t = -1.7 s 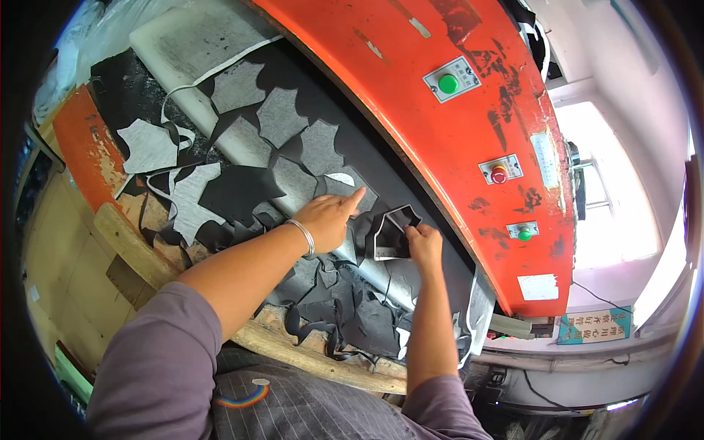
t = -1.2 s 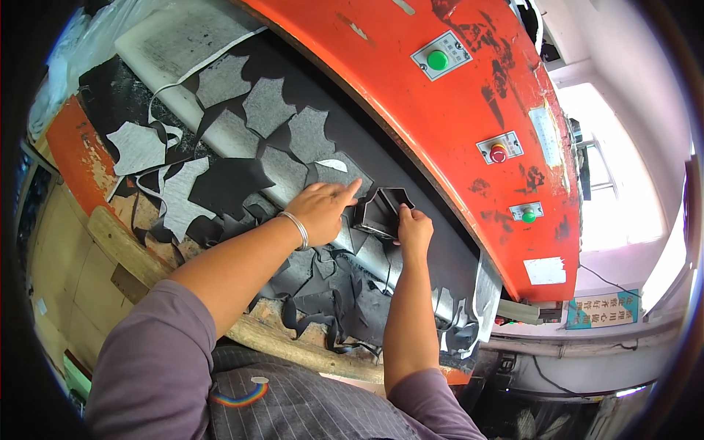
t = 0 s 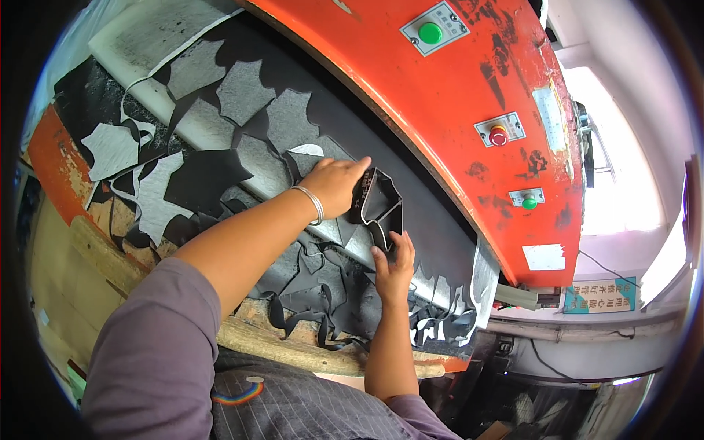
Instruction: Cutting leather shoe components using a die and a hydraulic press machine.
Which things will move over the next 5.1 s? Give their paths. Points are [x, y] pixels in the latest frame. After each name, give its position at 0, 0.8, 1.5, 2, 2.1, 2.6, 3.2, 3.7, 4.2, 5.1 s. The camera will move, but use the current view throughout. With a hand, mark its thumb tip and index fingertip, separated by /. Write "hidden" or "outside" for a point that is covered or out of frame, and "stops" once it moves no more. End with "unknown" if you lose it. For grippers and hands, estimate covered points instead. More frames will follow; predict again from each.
metal cutting die: [377, 206] [371, 200] [378, 196] [382, 198] [379, 197] [376, 194] [375, 198] [374, 191] [375, 198] [382, 183]
left hand: [345, 188]/[365, 159] [342, 186]/[361, 157] [340, 185]/[360, 158] [326, 199]/[346, 173] [324, 200]/[344, 172] [322, 198]/[344, 167] [322, 206]/[341, 173] [320, 194]/[336, 158] [323, 200]/[342, 166] [372, 136]/[378, 116]
right hand: [376, 250]/[393, 236] [349, 235]/[374, 224] [368, 230]/[392, 205] [362, 226]/[393, 213] [364, 228]/[397, 208] [371, 223]/[397, 199] [371, 228]/[396, 206] [371, 223]/[395, 201] [372, 228]/[396, 205] [545, 243]/[554, 242]

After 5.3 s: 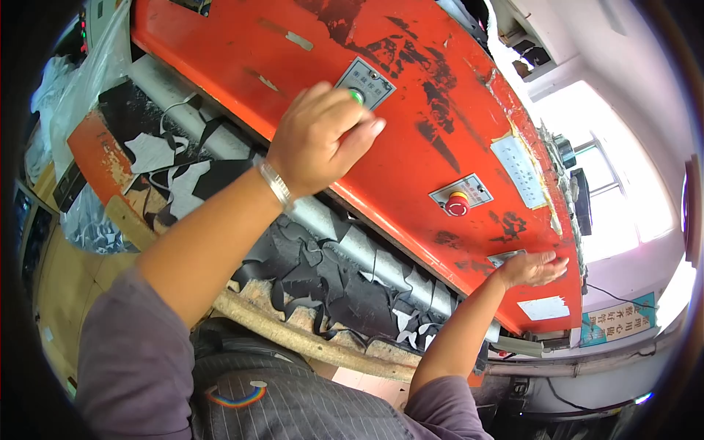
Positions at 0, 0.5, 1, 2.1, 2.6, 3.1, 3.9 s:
metal cutting die: [350, 210] [350, 210] [350, 210] [364, 326] [391, 252] [394, 262] [390, 253]
sliding press table with wooden handle: [303, 247] [280, 268] [286, 239] [287, 261] stops
cut leather piece, black face: hidden hidden hidden [345, 229] [352, 231] [289, 291] [229, 261]
left hand: [362, 122]/[356, 121] [278, 336]/[268, 331] [278, 331]/[268, 328] [345, 223]/[349, 203] [346, 227]/[341, 221] [282, 274]/[283, 234] [359, 242]/[373, 213]
right hand: [553, 252]/[566, 257] [301, 360]/[314, 336] [293, 359]/[300, 336] [344, 346]/[364, 324] [406, 280]/[393, 263] [405, 295]/[421, 263] [389, 285]/[415, 265]

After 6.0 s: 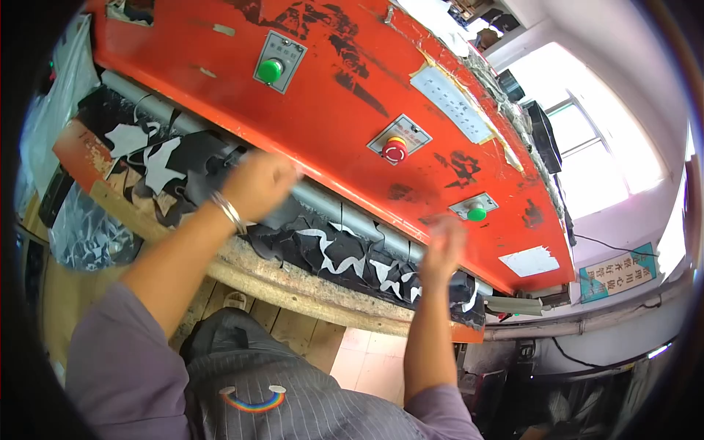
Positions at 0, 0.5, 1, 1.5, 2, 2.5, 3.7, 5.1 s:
metal cutting die: hidden hidden [378, 176] [388, 229] [405, 199] [410, 200] stops
sliding press table with wooden handle: [292, 231] [302, 230] [313, 230] stops
cut leather piece, grey backing: hidden hidden hidden [359, 223] [372, 229] [344, 266] stops
left hand: [298, 172]/[277, 182] [323, 299]/[307, 298] [355, 189]/[350, 186] [374, 207]/[368, 207] [367, 230]/[371, 223] [352, 246]/[358, 234] [373, 209]/[379, 198] [374, 212]/[378, 199]
right hand: [424, 235]/[436, 224] [340, 326]/[346, 308] [364, 210]/[377, 181] [373, 246]/[377, 231] [397, 221]/[403, 204] [408, 222]/[425, 195] [407, 228]/[421, 209] [411, 232]/[421, 209]

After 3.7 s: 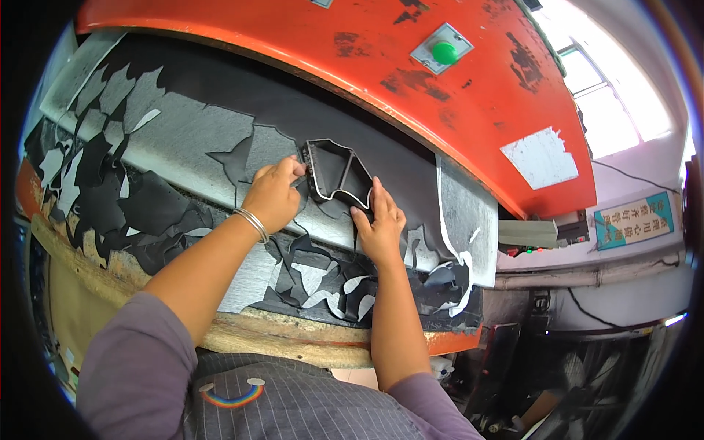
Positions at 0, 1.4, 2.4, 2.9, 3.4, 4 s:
metal cutting die: [337, 174] [335, 177] hidden hidden [323, 185] [330, 250]
sliding press table with wooden handle: [242, 220] [242, 220] [242, 220] [242, 220] [248, 234] [247, 275]
cut leather piece, grey backing: [248, 280] [248, 280] [248, 280] [243, 262] [243, 275] [168, 271]
left hand: [287, 189]/[296, 170] [287, 193]/[292, 171] [102, 18]/[112, 26] [184, 244]/[167, 210] [203, 286]/[193, 272] [294, 256]/[288, 205]
right hand: [354, 213]/[376, 181] [362, 219]/[376, 181] [499, 90]/[548, 75] [270, 371]/[281, 329] [291, 381]/[293, 354] [339, 281]/[342, 241]

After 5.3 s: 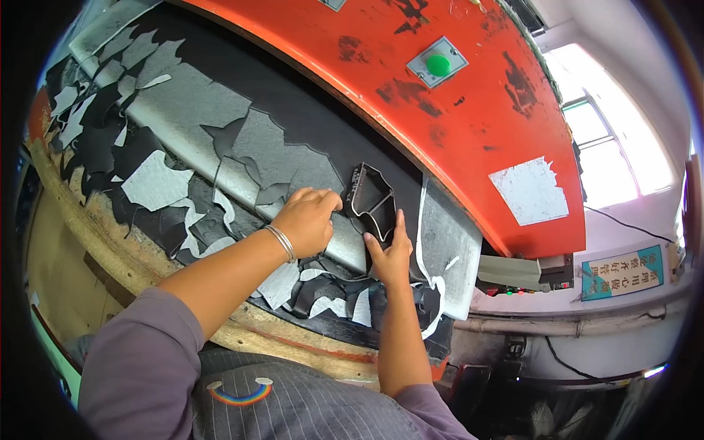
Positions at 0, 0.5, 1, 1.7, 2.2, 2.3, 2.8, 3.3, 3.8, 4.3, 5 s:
metal cutting die: [372, 201] [368, 193] [371, 193] [374, 191] [370, 191] [372, 190] [366, 200] [366, 200] [366, 200] [366, 200] [403, 262]
sliding press table with wooden handle: [225, 209] [225, 209] [225, 209] [225, 209] [225, 209] [225, 209] [225, 209] [225, 209] [227, 184] [224, 211] [224, 211]
left hand: [323, 221]/[332, 207] [326, 217]/[335, 201] [328, 216]/[336, 203] [329, 215]/[339, 200] [328, 214]/[336, 201] [330, 213]/[339, 197] [304, 181]/[309, 167] outside [296, 295]/[276, 300] [319, 281]/[315, 284] [374, 270]/[359, 270]
right hand: [363, 236]/[400, 208] [362, 234]/[396, 210] [364, 232]/[399, 208] [369, 232]/[404, 208] [364, 230]/[396, 206] [366, 229]/[397, 205] [357, 230]/[400, 204] [398, 75]/[422, 82] [288, 346]/[294, 313] [350, 279]/[371, 246] [397, 282]/[400, 259]

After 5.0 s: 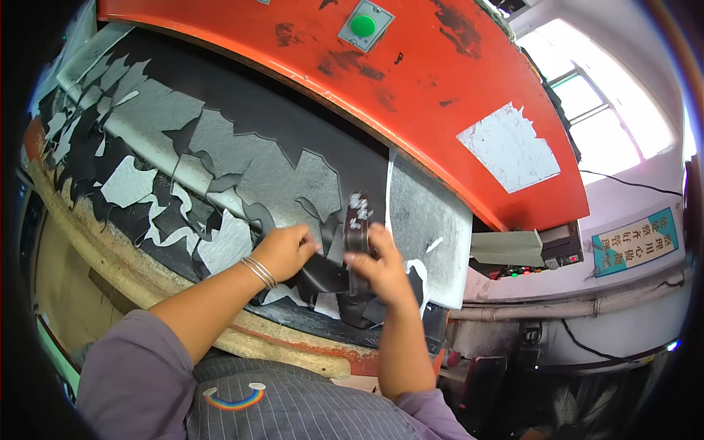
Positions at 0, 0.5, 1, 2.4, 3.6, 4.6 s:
metal cutting die: [356, 236] [369, 200] [374, 197] [382, 191] [372, 196] hidden
cut leather piece, black face: [321, 275] [283, 312] stops
left hand: [319, 246]/[307, 247] [331, 230]/[333, 195] [338, 227]/[344, 184] [347, 226]/[353, 186] [333, 224]/[339, 187] [213, 146]/[223, 134]
right hand: [345, 258]/[352, 234] [364, 231]/[398, 200] [371, 239]/[406, 212] [381, 236]/[415, 207] [370, 241]/[403, 214] [268, 256]/[298, 247]

